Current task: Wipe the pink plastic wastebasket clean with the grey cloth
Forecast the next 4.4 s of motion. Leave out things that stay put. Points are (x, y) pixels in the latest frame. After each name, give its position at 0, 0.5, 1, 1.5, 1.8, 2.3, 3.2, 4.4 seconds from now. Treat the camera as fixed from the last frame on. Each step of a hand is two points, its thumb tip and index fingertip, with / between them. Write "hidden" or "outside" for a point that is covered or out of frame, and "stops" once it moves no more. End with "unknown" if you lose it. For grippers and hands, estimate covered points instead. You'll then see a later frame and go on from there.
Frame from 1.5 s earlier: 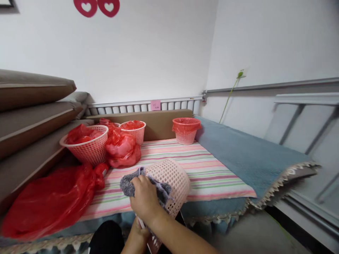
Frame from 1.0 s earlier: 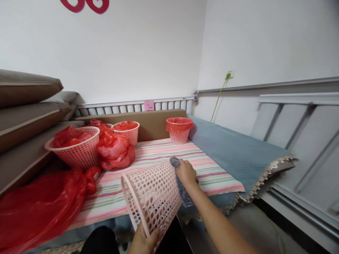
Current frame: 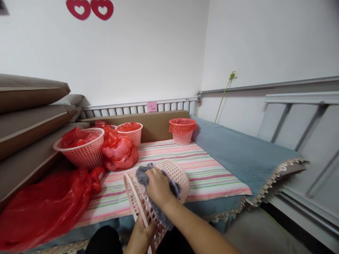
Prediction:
empty pink plastic wastebasket: (158, 196) (153, 198) (156, 191) (156, 193) (154, 196) (156, 195) (145, 178) (149, 161)
grey cloth: (157, 190) (182, 179) (149, 186) (185, 177) (177, 179) (160, 181) (169, 172) (171, 161)
left hand: (158, 218)/(152, 200) (162, 220)/(157, 196) (164, 219)/(165, 209) (156, 195)/(148, 178) (154, 189)/(144, 173) (154, 199)/(144, 180) (143, 175)/(139, 164) (153, 169)/(153, 160)
right hand: (153, 181)/(148, 176) (175, 164)/(174, 162) (139, 180)/(137, 175) (181, 162)/(179, 160) (169, 165)/(168, 162) (153, 169)/(150, 166) (165, 163)/(163, 159) (169, 153)/(168, 149)

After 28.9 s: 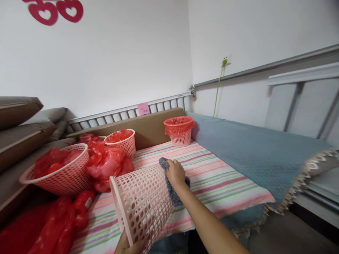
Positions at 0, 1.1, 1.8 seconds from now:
empty pink plastic wastebasket: (143, 203) (135, 215) (142, 207)
grey cloth: (174, 182) (166, 194) (131, 209)
left hand: (143, 230)/(139, 207) (140, 247)/(139, 216) (143, 251)/(141, 220)
right hand: (171, 167)/(168, 162) (161, 182)/(157, 174) (120, 210)/(116, 199)

